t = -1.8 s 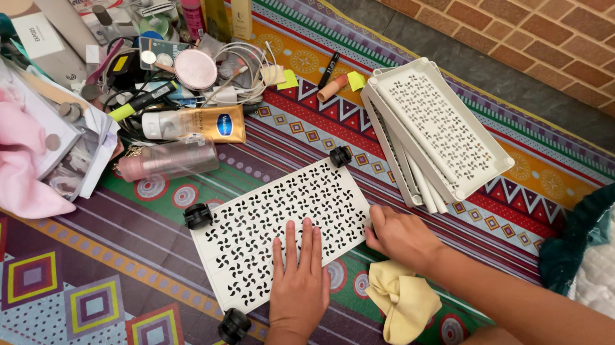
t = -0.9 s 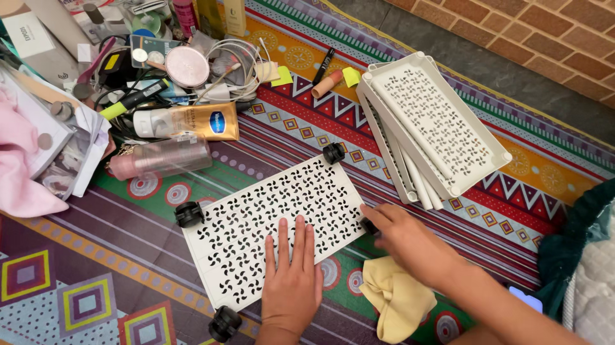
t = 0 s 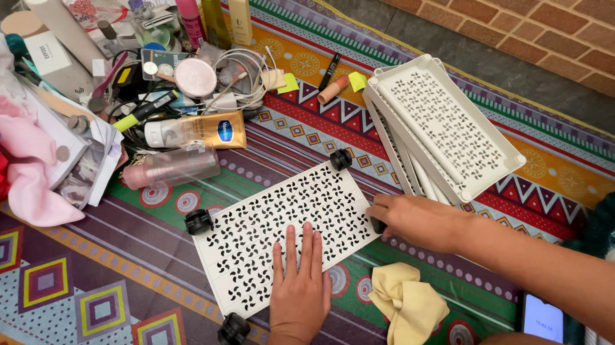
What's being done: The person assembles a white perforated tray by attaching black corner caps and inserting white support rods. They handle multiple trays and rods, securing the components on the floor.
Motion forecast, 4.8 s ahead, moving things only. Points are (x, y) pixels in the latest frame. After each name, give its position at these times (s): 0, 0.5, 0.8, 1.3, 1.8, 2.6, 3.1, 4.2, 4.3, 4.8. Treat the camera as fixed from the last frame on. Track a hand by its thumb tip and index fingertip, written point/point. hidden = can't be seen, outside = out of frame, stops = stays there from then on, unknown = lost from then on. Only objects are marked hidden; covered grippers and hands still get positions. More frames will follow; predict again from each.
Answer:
white perforated tray with black wheels: (284, 238) (286, 236) (290, 235) (295, 228) (366, 196) (427, 219) (414, 197) (310, 254) (304, 255) (330, 254)
black caster wheel: (378, 223) (379, 219) (384, 221) (396, 206) (469, 185) (501, 250) (504, 234) outside outside outside
left hand: (325, 274)/(312, 233) (316, 287)/(296, 241) (261, 291)/(228, 264) (260, 280)/(224, 261) (246, 259)/(216, 229) (385, 186)/(346, 123) (419, 153)/(406, 87) (279, 226)/(274, 192) (241, 244)/(258, 212) (189, 247)/(236, 222)
right hand: (389, 240)/(370, 220) (374, 239)/(387, 230) (367, 230)/(379, 228) (387, 226)/(382, 223) (473, 209)/(468, 153) (488, 245)/(485, 192) (489, 231)/(483, 172) outside/(351, 310) (375, 309)/(399, 270) (478, 243)/(436, 238)

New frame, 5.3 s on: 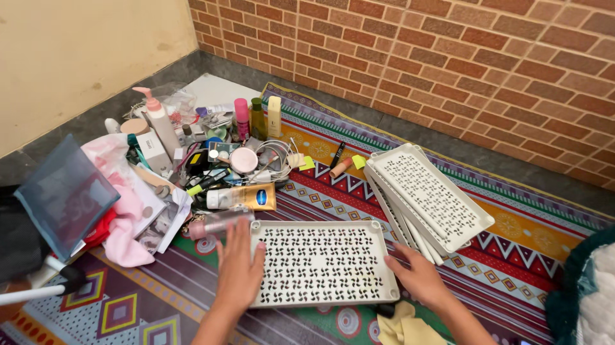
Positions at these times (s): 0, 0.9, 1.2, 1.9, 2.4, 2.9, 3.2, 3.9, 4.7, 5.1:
white perforated tray with black wheels: (320, 263) (317, 260) (318, 259) (317, 248) (316, 255) (318, 256) (326, 260) (328, 255) (309, 257) (305, 262)
left hand: (262, 245)/(244, 222) (265, 200)/(259, 200) (277, 201)/(272, 213) (327, 254)/(308, 224) (347, 276)/(320, 244) (327, 282)/(306, 254) (304, 279)/(299, 273) (305, 278)/(300, 275) (242, 261)/(241, 264) (248, 262)/(250, 269)
right hand: (387, 259)/(396, 247) (378, 211)/(376, 214) (376, 212)/(371, 223) (397, 164)/(399, 178) (376, 170)/(381, 190) (328, 176)/(339, 195) (256, 185)/(272, 199) (244, 190)/(256, 203) (262, 278)/(277, 283) (224, 283)/(248, 289)

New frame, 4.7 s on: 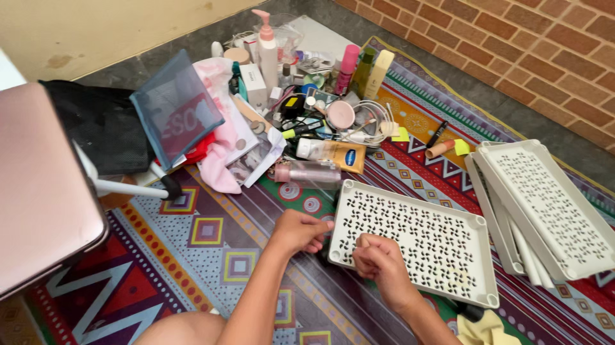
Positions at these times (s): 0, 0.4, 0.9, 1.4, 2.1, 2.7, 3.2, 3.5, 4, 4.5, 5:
white perforated tray with black wheels: (411, 241) (392, 228) (398, 219) (410, 217) (474, 234) (484, 228) (477, 262) (472, 277) (458, 212) (455, 210) (490, 212)
left hand: (331, 224)/(325, 227) (336, 228)/(333, 235) (340, 228)/(337, 235) (338, 228)/(336, 234) (360, 217)/(344, 186) (366, 222)/(350, 191) (325, 224)/(331, 226) (323, 239)/(319, 228) (334, 211)/(327, 206) (337, 219)/(332, 217) (392, 219)/(370, 177)
right hand: (361, 249)/(376, 260) (320, 243)/(346, 256) (315, 245)/(337, 258) (304, 249)/(326, 260) (507, 253)/(503, 247) (478, 255)/(497, 237) (496, 283)/(477, 278) (487, 287)/(472, 280) (483, 242)/(477, 247) (483, 244)/(479, 254) (456, 230)/(480, 199)

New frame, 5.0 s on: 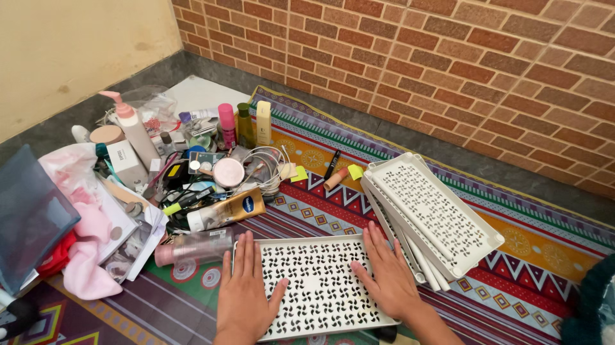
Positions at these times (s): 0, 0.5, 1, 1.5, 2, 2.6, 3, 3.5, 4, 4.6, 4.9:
white perforated tray with black wheels: (312, 285) (315, 281) (324, 284) (319, 278) (326, 277) (332, 279) (344, 280) stops
white perforated tray: (433, 213) (433, 213) (433, 213) (430, 212) (431, 216) (433, 229) (403, 221) (358, 237) (341, 195) (328, 168) (339, 176)
stack of white perforated trays: (390, 228) (390, 228) (390, 228) (390, 228) (390, 228) (390, 228) (390, 228) (390, 228) (390, 228) (430, 202) (432, 209)
bunch of white support rods: (428, 268) (428, 268) (428, 268) (428, 268) (428, 268) (428, 268) (428, 268) (428, 268) (427, 222) (423, 199) (426, 204)
white support rod: hidden hidden hidden hidden hidden hidden (405, 208) (398, 212) (453, 193) hidden hidden
left hand: (285, 275)/(253, 237) (283, 276)/(252, 237) (286, 294)/(255, 246) (287, 293)/(254, 243) (286, 289)/(257, 240) (288, 290)/(254, 246) (373, 254)/(337, 233) (356, 283)/(347, 246) (320, 212)/(317, 199) (323, 183)/(314, 176) (331, 180)/(304, 176)
right hand: (355, 263)/(370, 225) (356, 262)/(372, 223) (359, 274)/(375, 239) (431, 231)/(432, 228) (457, 265)/(464, 266) (504, 248)/(485, 253) (449, 271)/(437, 260) (404, 265)/(422, 238) (452, 228)/(460, 230) (420, 240)/(443, 202) (421, 241)/(452, 199)

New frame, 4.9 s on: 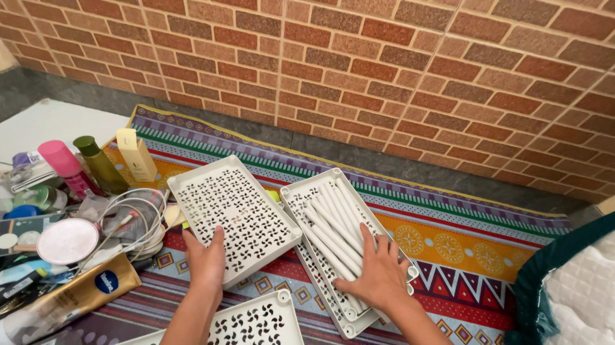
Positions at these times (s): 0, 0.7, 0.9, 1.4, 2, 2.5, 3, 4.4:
white perforated tray with black wheels: (248, 329) outside outside outside outside outside outside outside
stack of white perforated trays: (346, 244) (365, 312) (374, 322) (362, 322) stops
bunch of white support rods: (341, 235) (360, 301) (367, 312) (352, 324) (356, 335) stops
white support rod: hidden hidden hidden (372, 309) (287, 294) hidden hidden hidden
left hand: (219, 229)/(187, 227) outside outside outside outside outside outside outside
right hand: (338, 287)/(368, 226) outside/(375, 312) outside/(388, 338) outside/(387, 340) (284, 331)/(302, 327) (313, 299)/(317, 291) (299, 268)/(309, 300) outside

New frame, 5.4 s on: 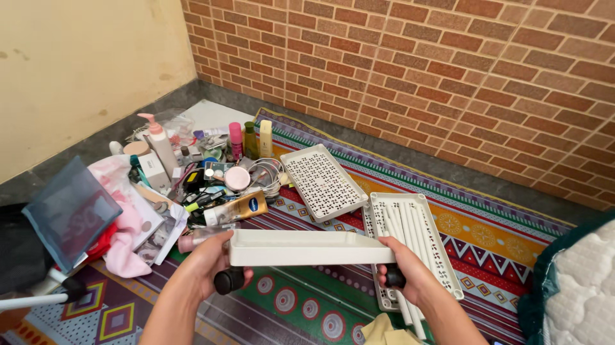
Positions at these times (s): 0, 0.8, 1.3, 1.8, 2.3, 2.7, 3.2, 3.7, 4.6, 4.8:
white perforated tray with black wheels: (311, 249) (320, 252) (318, 252) (313, 250) (316, 245) (310, 249) (322, 253) (318, 274) (303, 262) (302, 263)
white support rod: hidden hidden hidden hidden hidden hidden hidden hidden (424, 230) (440, 212)
pale yellow cloth: (386, 333) (386, 333) (370, 314) (321, 248) (306, 247) (390, 260) (384, 342) (398, 330) stops
left hand: (232, 232)/(249, 245) (255, 242)/(259, 262) (267, 263)/(256, 253) (271, 271)/(253, 261) (275, 286)/(254, 255) (279, 286)/(258, 257) (259, 249)/(266, 266) (255, 296)/(238, 269) (321, 326)/(311, 280) (322, 330)/(312, 281)
right hand: (385, 236)/(379, 251) (390, 231)/(385, 257) (374, 306)/(383, 297) (323, 246)/(328, 234) (311, 258)/(313, 236) (389, 232)/(371, 237) (386, 344)/(386, 336) (400, 290)/(406, 263) (418, 254)/(425, 252) (419, 234)/(415, 230)

